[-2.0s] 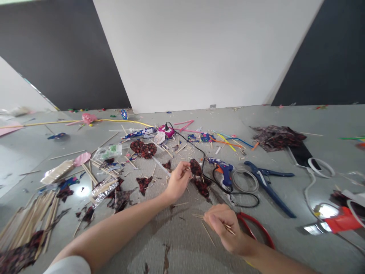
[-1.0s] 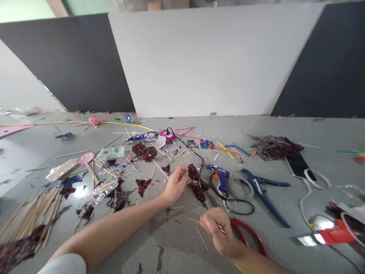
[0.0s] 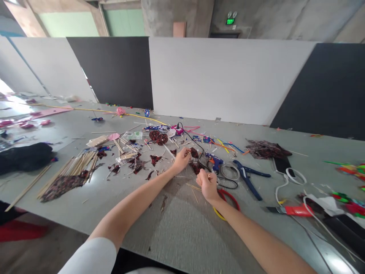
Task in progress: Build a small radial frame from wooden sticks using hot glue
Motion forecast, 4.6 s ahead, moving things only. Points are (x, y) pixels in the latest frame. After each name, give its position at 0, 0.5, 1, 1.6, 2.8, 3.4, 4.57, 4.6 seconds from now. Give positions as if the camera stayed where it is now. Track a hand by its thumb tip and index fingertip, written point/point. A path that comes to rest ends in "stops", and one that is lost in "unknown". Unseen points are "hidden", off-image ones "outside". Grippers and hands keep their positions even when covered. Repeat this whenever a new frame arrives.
small bunch of thin wooden sticks: (208, 178) (203, 177) (204, 176) (205, 174) (203, 170) (202, 175) (197, 170) (197, 170)
left hand: (191, 154)/(191, 153) (188, 154)/(190, 152) (187, 155)/(190, 152) (190, 162)/(193, 158) (197, 174)/(204, 169) (198, 182)/(202, 174) (198, 175)/(196, 169) (198, 174)/(196, 168)
right hand: (200, 169)/(206, 184) (203, 168)/(206, 182) (207, 166)/(207, 180) (210, 164)/(209, 178) (208, 165)/(209, 175) (208, 167)/(210, 177) (209, 162)/(203, 167) (209, 163)/(203, 167)

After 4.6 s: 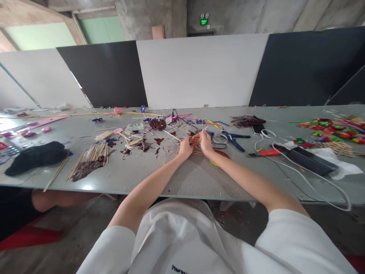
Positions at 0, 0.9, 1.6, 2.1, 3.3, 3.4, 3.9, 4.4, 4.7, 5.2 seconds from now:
left hand: (196, 144)/(195, 140) (196, 141)/(196, 139) (197, 142)/(199, 140) (189, 136)/(190, 138) (196, 136)/(196, 138) (197, 136)/(197, 139) (200, 138)/(199, 141) (200, 139)/(200, 141) (199, 138)/(199, 141) (197, 140)/(197, 141)
right hand: (203, 128)/(200, 135) (197, 131)/(191, 134) (195, 133)/(188, 135) (192, 141)/(192, 140) (201, 142)/(201, 144) (201, 142)/(201, 144) (201, 140)/(201, 142) (200, 139)/(200, 143) (199, 140)/(200, 144) (198, 141)/(199, 141)

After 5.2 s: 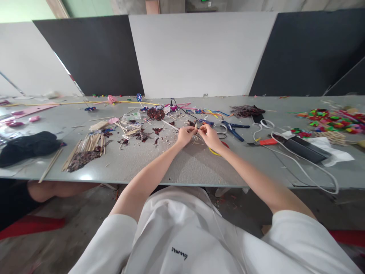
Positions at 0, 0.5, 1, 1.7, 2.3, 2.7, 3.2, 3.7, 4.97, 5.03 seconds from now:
left hand: (197, 130)/(197, 131) (199, 134)/(199, 134) (202, 134)/(200, 135) (203, 135)/(200, 136) (203, 135)/(200, 136) (200, 134)/(198, 135) (199, 135)/(198, 135) (198, 136)/(198, 135) (200, 134)/(199, 134) (199, 133)/(199, 133)
right hand: (199, 131)/(199, 131) (198, 131)/(198, 133) (199, 130)/(199, 133) (199, 129)/(199, 131) (200, 130)/(197, 130) (201, 132)/(194, 129) (200, 132)/(194, 129) (200, 132)/(194, 130) (202, 127)/(202, 128) (207, 124)/(208, 123)

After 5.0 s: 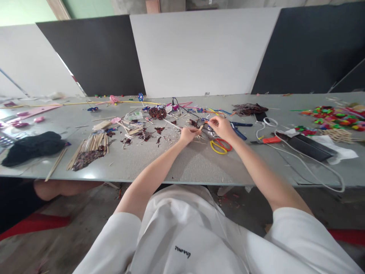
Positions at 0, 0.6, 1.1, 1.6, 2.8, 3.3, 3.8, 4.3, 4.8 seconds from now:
blue-handled cutter: (236, 127) (234, 127) (234, 126) (242, 119) (208, 127) stops
right hand: (209, 123)/(210, 122) (229, 128)/(233, 124) (233, 130)/(237, 127) (241, 124)/(252, 119) (209, 132)/(209, 125) (209, 131)/(211, 126) (206, 131)/(213, 128) (211, 125)/(214, 130) (213, 125)/(214, 129)

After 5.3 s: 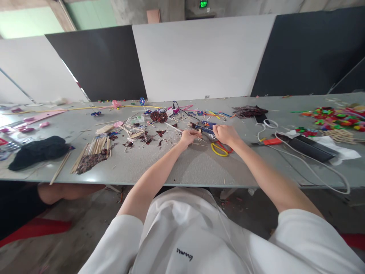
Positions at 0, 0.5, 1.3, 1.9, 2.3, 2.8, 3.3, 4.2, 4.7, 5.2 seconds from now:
blue-handled cutter: (208, 131) (209, 130) (210, 130) (212, 130) (217, 122) (212, 126) (216, 122) (210, 129) stops
right hand: (214, 127)/(215, 131) (207, 133)/(214, 130) (208, 134)/(211, 131) (213, 136)/(211, 130) (211, 126)/(212, 128) (207, 130)/(208, 131) (212, 126)/(212, 128) (211, 134)/(212, 128) stops

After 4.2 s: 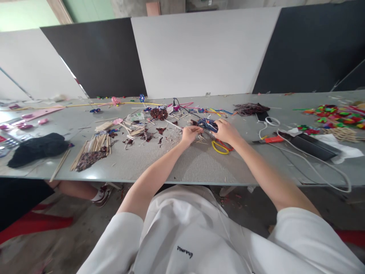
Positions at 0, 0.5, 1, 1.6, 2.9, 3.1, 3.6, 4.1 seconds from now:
blue-handled cutter: (210, 126) (210, 127) (210, 128) (210, 128) (211, 128) (211, 128) (213, 126) (224, 118)
right hand: (212, 131)/(212, 125) (212, 132)/(214, 128) (212, 132)/(215, 128) (207, 132)/(217, 131) (215, 122)/(219, 130) (215, 122)/(219, 131) (217, 121)/(221, 129) (231, 114)/(232, 124)

